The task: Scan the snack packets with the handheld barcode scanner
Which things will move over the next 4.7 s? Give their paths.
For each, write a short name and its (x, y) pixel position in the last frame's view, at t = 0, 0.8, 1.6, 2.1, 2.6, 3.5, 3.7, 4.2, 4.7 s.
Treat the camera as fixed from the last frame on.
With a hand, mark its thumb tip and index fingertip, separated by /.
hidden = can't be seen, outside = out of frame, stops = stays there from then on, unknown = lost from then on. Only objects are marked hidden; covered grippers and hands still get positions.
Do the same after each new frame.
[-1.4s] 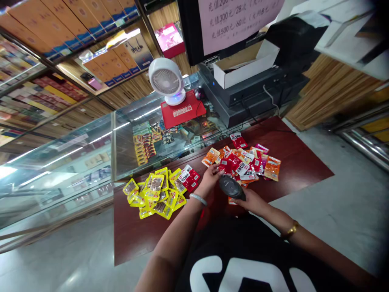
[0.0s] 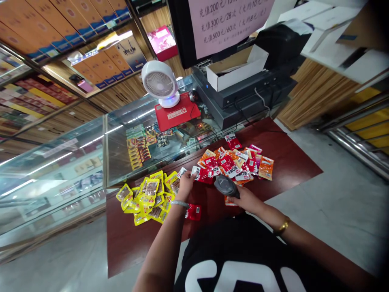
handheld barcode scanner: (226, 186) (224, 190) (222, 192) (220, 193) (221, 194) (218, 197) (218, 197) (221, 187) (222, 190)
red and white snack packet: (202, 174) (212, 161) hidden hidden hidden hidden hidden hidden hidden
red and white snack packet: (182, 173) (195, 178) (209, 160) (209, 160) (209, 160) (209, 160) (209, 160) (209, 160) hidden
red and white snack packet: (193, 212) (193, 212) (193, 212) (193, 212) (193, 212) (193, 187) (197, 184) (206, 182) (208, 159)
yellow snack packet: (173, 182) (173, 182) (173, 182) (176, 184) (188, 179) stops
left hand: (197, 173)/(196, 176) (192, 176)/(186, 174) (193, 176)/(190, 175) (180, 188)/(167, 182) (189, 184)/(186, 185) (190, 181)/(193, 182) (194, 179)/(196, 179) (212, 184)/(212, 179) (190, 181)/(184, 178)
right hand: (227, 198)/(226, 189) (224, 201)/(223, 190) (223, 204)/(221, 190) (222, 205)/(219, 192) (223, 206)/(220, 193) (221, 209)/(217, 197) (221, 210)/(217, 196) (221, 198)/(220, 189) (223, 200)/(221, 190)

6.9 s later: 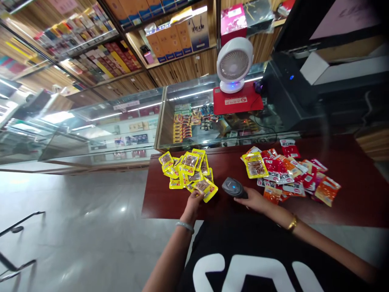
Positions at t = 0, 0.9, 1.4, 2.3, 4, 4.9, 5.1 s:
handheld barcode scanner: (233, 188) (236, 184) (233, 187) (236, 182) (236, 176) (241, 179) (242, 180)
yellow snack packet: (205, 189) (229, 163) stops
yellow snack packet: hidden (211, 187) (211, 181) (226, 180) hidden hidden hidden
yellow snack packet: (190, 162) (190, 162) (190, 162) (190, 162) (197, 156) (224, 160) (231, 161)
left hand: (205, 192)/(200, 196) (219, 189)/(218, 186) (212, 185)/(210, 189) (226, 180)/(226, 178) (211, 164)/(206, 159) unknown
right hand: (234, 200)/(231, 192) (235, 195)/(234, 189) (233, 198)/(232, 191) (235, 192)/(234, 188) (233, 185)/(234, 183) (238, 189)/(238, 184) (241, 189)/(240, 184)

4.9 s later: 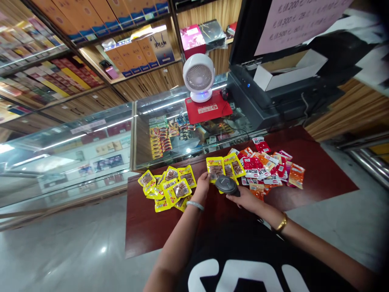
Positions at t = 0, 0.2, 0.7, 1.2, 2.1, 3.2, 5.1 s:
handheld barcode scanner: (227, 185) (228, 186) (225, 187) (224, 187) (226, 189) (224, 193) hidden
yellow snack packet: (208, 170) (214, 170) (219, 158) stops
yellow snack packet: (181, 190) (181, 190) (180, 189) (198, 183) (231, 172) hidden hidden
yellow snack packet: (171, 174) (171, 174) (171, 174) (171, 174) (172, 176) (233, 175) (233, 175)
right hand: (226, 196)/(225, 190) (228, 196)/(227, 190) (225, 198)/(225, 194) (224, 198)/(223, 192) (226, 199)/(224, 191) (225, 204)/(222, 194) unknown

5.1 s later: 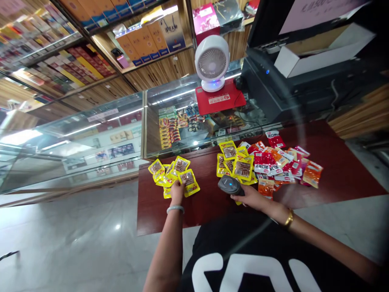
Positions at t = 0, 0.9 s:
yellow snack packet: (188, 179) (226, 194)
left hand: (186, 181)/(184, 184) (211, 186)/(211, 184)

